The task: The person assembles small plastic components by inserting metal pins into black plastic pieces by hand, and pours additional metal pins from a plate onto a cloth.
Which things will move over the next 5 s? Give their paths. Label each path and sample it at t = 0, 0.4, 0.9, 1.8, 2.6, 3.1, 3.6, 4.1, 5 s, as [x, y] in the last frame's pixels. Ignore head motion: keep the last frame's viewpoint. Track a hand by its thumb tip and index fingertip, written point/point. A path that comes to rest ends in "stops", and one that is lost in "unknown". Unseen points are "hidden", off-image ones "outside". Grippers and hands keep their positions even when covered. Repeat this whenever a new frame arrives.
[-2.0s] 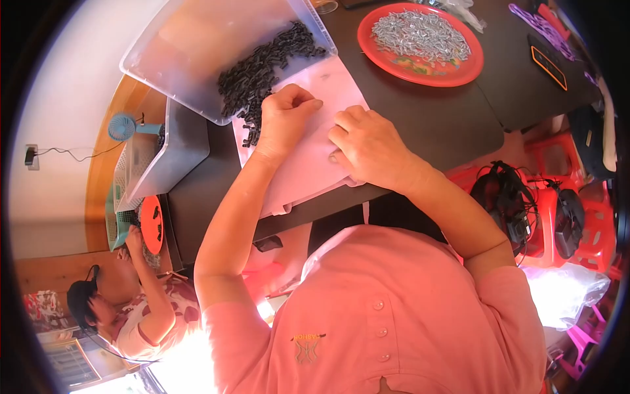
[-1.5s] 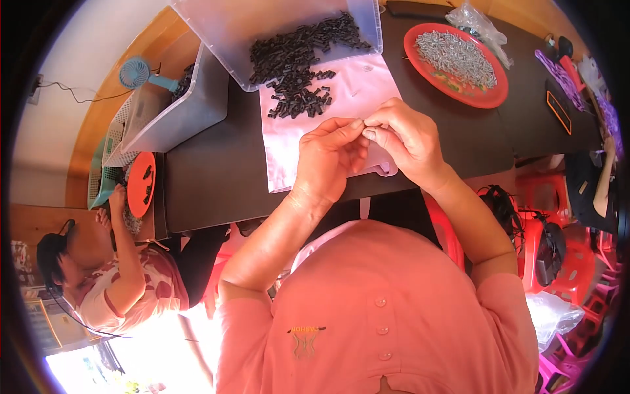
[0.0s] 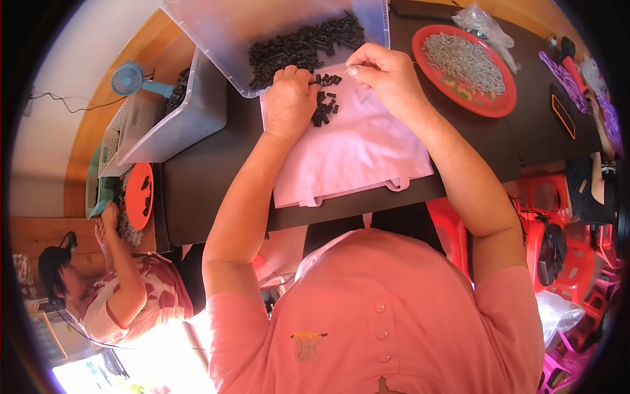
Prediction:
thin metal pin: [344, 70] [341, 74] [335, 75] [334, 82] hidden hidden hidden hidden hidden
small black plastic piece: hidden [323, 83] [329, 82] [336, 84] [321, 81] [328, 82] [317, 77] [339, 81] [342, 87]
small black plastic piece: hidden hidden hidden hidden hidden [340, 114] [340, 96] [339, 75] [340, 84]
left hand: [316, 87]/[310, 82] [316, 83]/[316, 80] [323, 85]/[329, 72] [327, 83]/[330, 82] [314, 79]/[321, 77] [320, 81]/[324, 80] [313, 78]/[315, 75] [335, 85]/[336, 84] [340, 92]/[342, 86]
right hand: [352, 71]/[352, 68] [351, 76]/[351, 75] [347, 78]/[344, 75] [342, 89]/[338, 82] [350, 107]/[345, 103] [347, 94]/[342, 88] [344, 110]/[342, 105] [345, 72]/[339, 68] [342, 77]/[343, 78]

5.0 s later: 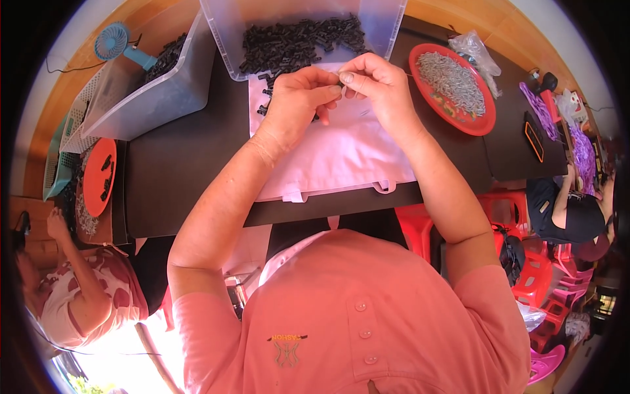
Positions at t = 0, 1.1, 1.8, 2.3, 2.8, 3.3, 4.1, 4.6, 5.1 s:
small black plastic piece: [341, 82] [337, 87] [339, 87] [348, 92] hidden hidden hidden hidden hidden
left hand: [339, 89]/[340, 84] [337, 92]/[337, 88] [332, 89]/[335, 89] [339, 80]/[344, 94] [174, 20]/[170, 18] [358, 112]/[355, 111] [297, 84]/[298, 80] [289, 88]/[293, 81] [300, 92]/[299, 83]
right hand: [344, 75]/[343, 76] [345, 84]/[344, 80] [334, 98]/[343, 85] [338, 98]/[350, 86] [373, 53]/[385, 44] [381, 83]/[383, 76] [375, 97]/[377, 94] stops

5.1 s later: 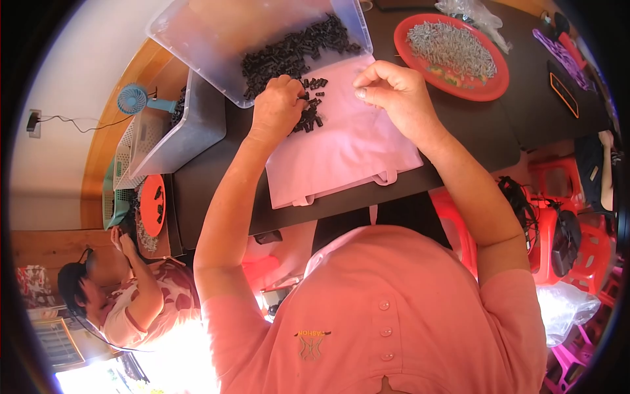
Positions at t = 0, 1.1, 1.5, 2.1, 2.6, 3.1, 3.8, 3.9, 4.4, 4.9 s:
thin metal pin: [353, 89] [310, 77] [309, 80] hidden hidden hidden hidden hidden hidden hidden
small black plastic piece: [304, 96] [314, 85] [311, 84] [301, 86] [299, 84] [306, 88] [311, 90] [311, 89] [276, 80] [293, 84]
small black plastic piece: hidden hidden hidden hidden hidden hidden [311, 86] [311, 86] [276, 79] [292, 82]
left hand: [302, 102]/[299, 95] [308, 87]/[312, 86] [309, 87]/[310, 84] [301, 87]/[302, 86] [293, 85]/[293, 82] [303, 90]/[303, 85] [305, 90]/[306, 86] [304, 90]/[305, 86] [272, 82]/[276, 78] [286, 86]/[290, 82]
right hand: [361, 93]/[361, 89] [316, 77]/[315, 73] [314, 75]/[311, 74] [306, 85]/[304, 82] [334, 92]/[326, 90] [336, 87]/[329, 83] [319, 87]/[315, 84] [318, 87]/[313, 83] [330, 97]/[321, 92] [335, 97]/[326, 96]

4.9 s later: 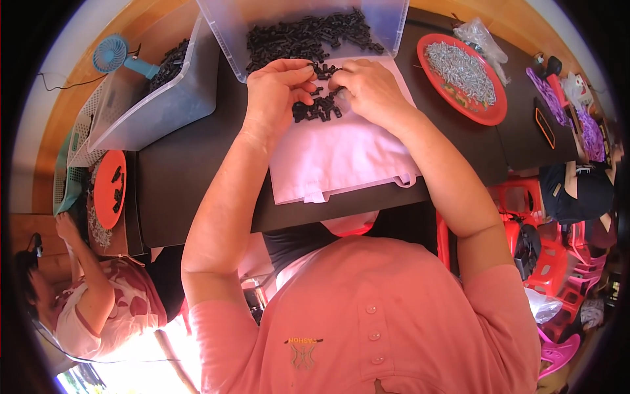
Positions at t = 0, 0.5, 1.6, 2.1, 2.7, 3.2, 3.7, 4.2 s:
small black plastic piece: [313, 67] [321, 70] [339, 79] [338, 78] [341, 73] [337, 75] [336, 71] [348, 77]
small black plastic piece: [313, 65] [321, 68] [339, 79] [338, 78] [341, 73] [337, 75] [336, 71] [348, 77]
left hand: [307, 67]/[309, 65] [316, 72]/[315, 68] [339, 85]/[336, 82] [338, 84]/[337, 80] [336, 76]/[337, 74] [339, 77]/[338, 79] [332, 75]/[335, 76] [331, 71]/[341, 80]
right hand: [349, 92]/[338, 89] [342, 94]/[335, 85] [346, 77]/[339, 69] [344, 76]/[339, 67] [346, 66]/[343, 64] [344, 70]/[348, 70] [334, 91]/[338, 72] [343, 86]/[352, 69]

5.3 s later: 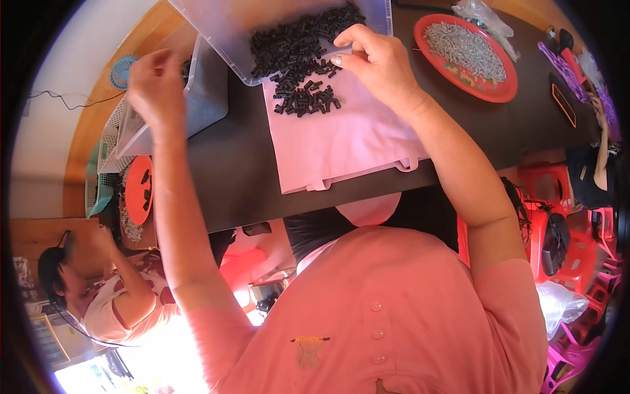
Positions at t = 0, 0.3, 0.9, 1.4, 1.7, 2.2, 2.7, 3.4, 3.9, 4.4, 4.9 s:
small black plastic piece: hidden hidden hidden hidden hidden [324, 94] [327, 72] hidden hidden hidden hidden
left hand: [179, 54]/[177, 52] [336, 98]/[335, 91] [330, 90]/[330, 88] [318, 61]/[327, 68] [311, 63]/[320, 70] [320, 101]/[317, 97] [324, 81]/[323, 81] [276, 68]/[292, 66] [281, 65]/[294, 64] [289, 69]/[295, 65] [299, 72]/[304, 70]
right hand: [336, 60]/[342, 45] [345, 54]/[348, 43] [342, 57]/[346, 46] [332, 67]/[329, 60] [328, 67]/[330, 63] [339, 57]/[336, 52] [336, 61]/[333, 58] [294, 74]/[298, 69] [293, 76]/[294, 74] [296, 69]/[295, 66] [298, 73]/[301, 69]

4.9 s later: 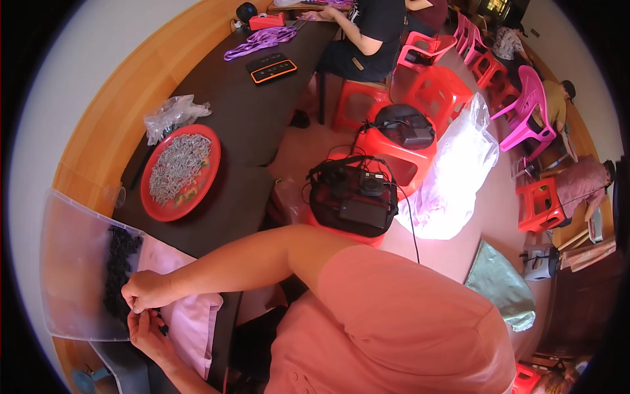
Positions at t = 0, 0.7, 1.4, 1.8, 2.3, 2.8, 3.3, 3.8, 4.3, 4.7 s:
small black plastic piece: hidden [141, 288] [144, 297] [127, 304] [138, 297] stops
left hand: [139, 308]/[140, 302] [144, 296]/[142, 289] [145, 300]/[146, 296] [127, 310]/[128, 304] [138, 303]/[139, 298] stops
right hand: [139, 310]/[138, 306] [129, 280]/[129, 281] [143, 295]/[140, 292] [158, 288]/[155, 290] [153, 284]/[150, 283] [141, 292]/[141, 291] [135, 291]/[145, 296] [134, 291]/[148, 295] [136, 290]/[150, 293] [138, 292]/[141, 291]

